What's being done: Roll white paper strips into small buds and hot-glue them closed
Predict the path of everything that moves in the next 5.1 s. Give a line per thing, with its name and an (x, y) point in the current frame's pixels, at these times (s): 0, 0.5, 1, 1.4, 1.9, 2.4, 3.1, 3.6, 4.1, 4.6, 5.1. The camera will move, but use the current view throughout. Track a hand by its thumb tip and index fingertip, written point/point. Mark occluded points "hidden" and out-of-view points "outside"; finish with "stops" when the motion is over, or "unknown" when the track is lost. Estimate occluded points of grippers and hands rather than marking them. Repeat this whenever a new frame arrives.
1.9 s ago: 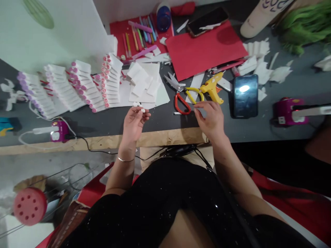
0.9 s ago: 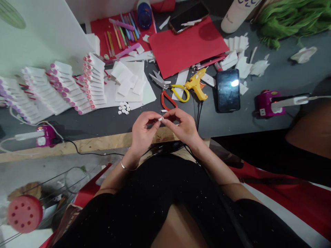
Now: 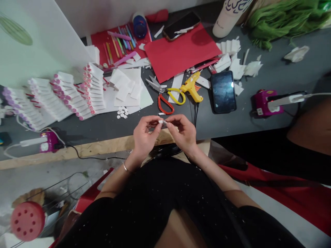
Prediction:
yellow hot glue gun: (191, 85) (191, 85) (191, 85) (191, 85) (191, 85) (191, 85) (189, 82) (208, 100) (197, 117) (194, 123) (191, 129)
small white paper bud: (161, 122) (165, 123) (163, 120) (164, 121) (164, 123) (164, 125) (151, 114) (165, 105) stops
left hand: (161, 124)/(159, 119) (165, 126)/(167, 122) (163, 123)/(164, 120) (167, 123)/(168, 118) (170, 124)/(167, 123) (170, 128)/(165, 126) (155, 116)/(149, 118) (168, 105)/(162, 110) (172, 107)/(165, 109) stops
right hand: (166, 124)/(167, 123) (169, 123)/(167, 126) (167, 124)/(164, 126) (168, 124)/(164, 124) (168, 124)/(166, 126) (167, 125)/(166, 124) (189, 95)/(192, 85) (207, 106)/(196, 111) (202, 124)/(188, 132) unknown

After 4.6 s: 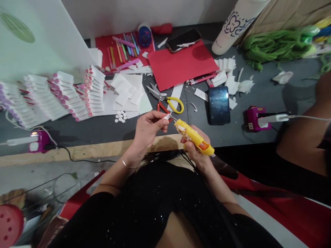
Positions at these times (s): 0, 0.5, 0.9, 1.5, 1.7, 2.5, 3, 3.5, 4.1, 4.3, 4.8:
yellow hot glue gun: (192, 137) (189, 142) (189, 142) (187, 142) (186, 143) (200, 138) (196, 101) (192, 103) stops
small white paper bud: (167, 117) (167, 117) (167, 117) (168, 117) (168, 117) (167, 123) (160, 123) (162, 131) (158, 134) (161, 134) (150, 132)
left hand: (172, 120)/(165, 119) (172, 119)/(165, 120) (172, 120)/(165, 120) (172, 121)/(165, 121) (171, 120)/(165, 120) (173, 125)/(163, 123) (165, 126)/(158, 125) (169, 134)/(164, 132) (164, 136)/(164, 132) (163, 135)/(164, 133) (160, 137)/(152, 134)

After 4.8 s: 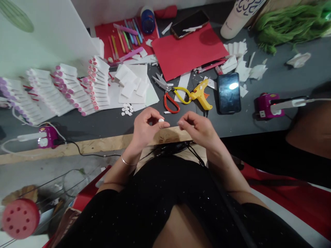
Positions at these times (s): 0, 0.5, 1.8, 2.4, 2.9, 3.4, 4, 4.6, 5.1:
yellow hot glue gun: (200, 92) (200, 92) (200, 92) (200, 92) (200, 92) (200, 87) (205, 98) (204, 99) (201, 102)
small white paper bud: (161, 121) (154, 111) (162, 114) (169, 113) (180, 109) (188, 88) (188, 84) stops
left hand: (172, 124)/(162, 122) (156, 113)/(156, 114) (162, 115)/(160, 118) (168, 115)/(168, 116) (183, 111)/(176, 111) (191, 88)/(183, 88) (190, 85)/(187, 82) (190, 88)/(190, 84) (192, 86)/(190, 83)
right hand: (178, 119)/(182, 125) (163, 116)/(162, 114) (162, 114)/(162, 113) (170, 116)/(170, 113) (181, 112)/(180, 112) (199, 98)/(204, 86) (199, 101)/(194, 107) (197, 100)/(196, 109) (192, 103)/(196, 112)

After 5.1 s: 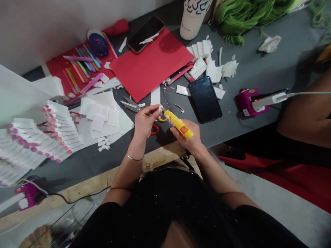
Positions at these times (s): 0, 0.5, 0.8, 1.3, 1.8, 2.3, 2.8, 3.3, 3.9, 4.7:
yellow hot glue gun: (178, 124) (178, 123) (178, 123) (179, 122) (180, 122) (180, 121) (179, 122) (183, 122) (187, 120) (187, 120)
right hand: (168, 128)/(177, 132) (168, 128)/(177, 132) (167, 129)/(177, 132) (170, 128)/(176, 132) (172, 127)/(176, 131) (173, 127)/(177, 131) (173, 126)/(178, 132) (178, 122)/(182, 136) (186, 115)/(187, 132) (186, 113)/(188, 131)

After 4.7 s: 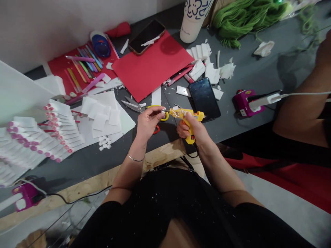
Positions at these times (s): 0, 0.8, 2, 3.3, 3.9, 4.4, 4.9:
yellow hot glue gun: (188, 118) (192, 118) (164, 107) (164, 107) (164, 107) (167, 107) (167, 108)
small white paper bud: (163, 112) (161, 108) (153, 115) (141, 112) (139, 113) (138, 113) (140, 116)
left hand: (165, 114)/(164, 109) (162, 110)/(161, 107) (153, 117)/(151, 116) (144, 117)/(142, 114) (137, 115)/(138, 115) (137, 115)/(136, 112) (140, 120)/(140, 116)
right hand: (187, 111)/(188, 129) (194, 111)/(191, 129) (155, 121)/(155, 116) (149, 117)/(140, 114) (145, 123)/(136, 117) (169, 116)/(172, 104) (172, 117)/(174, 105)

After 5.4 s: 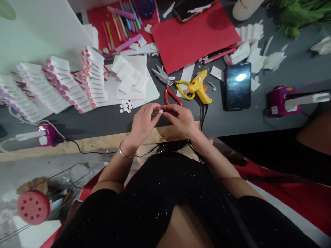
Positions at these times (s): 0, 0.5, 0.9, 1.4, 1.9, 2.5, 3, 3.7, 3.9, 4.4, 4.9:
yellow hot glue gun: (199, 85) (199, 85) (199, 85) (199, 85) (199, 85) (199, 85) (197, 84) (212, 82) (208, 83) (212, 78) (195, 81)
small white paper bud: (161, 111) (158, 116) (137, 113) (119, 109) hidden hidden hidden hidden hidden hidden hidden
left hand: (161, 114)/(160, 109) (160, 119)/(159, 118) (138, 115)/(138, 113) (119, 111)/(119, 109) (116, 110)/(114, 103) (122, 108)/(124, 111) (149, 109)/(150, 109) stops
right hand: (164, 114)/(160, 110) (158, 118)/(159, 118) (164, 116)/(160, 112) (169, 115)/(165, 115) (177, 113)/(174, 112) (192, 104)/(190, 109) (192, 99)/(198, 83) (208, 87)/(198, 85) (207, 86)/(194, 86) (207, 83)/(196, 87) (191, 92)/(199, 72)

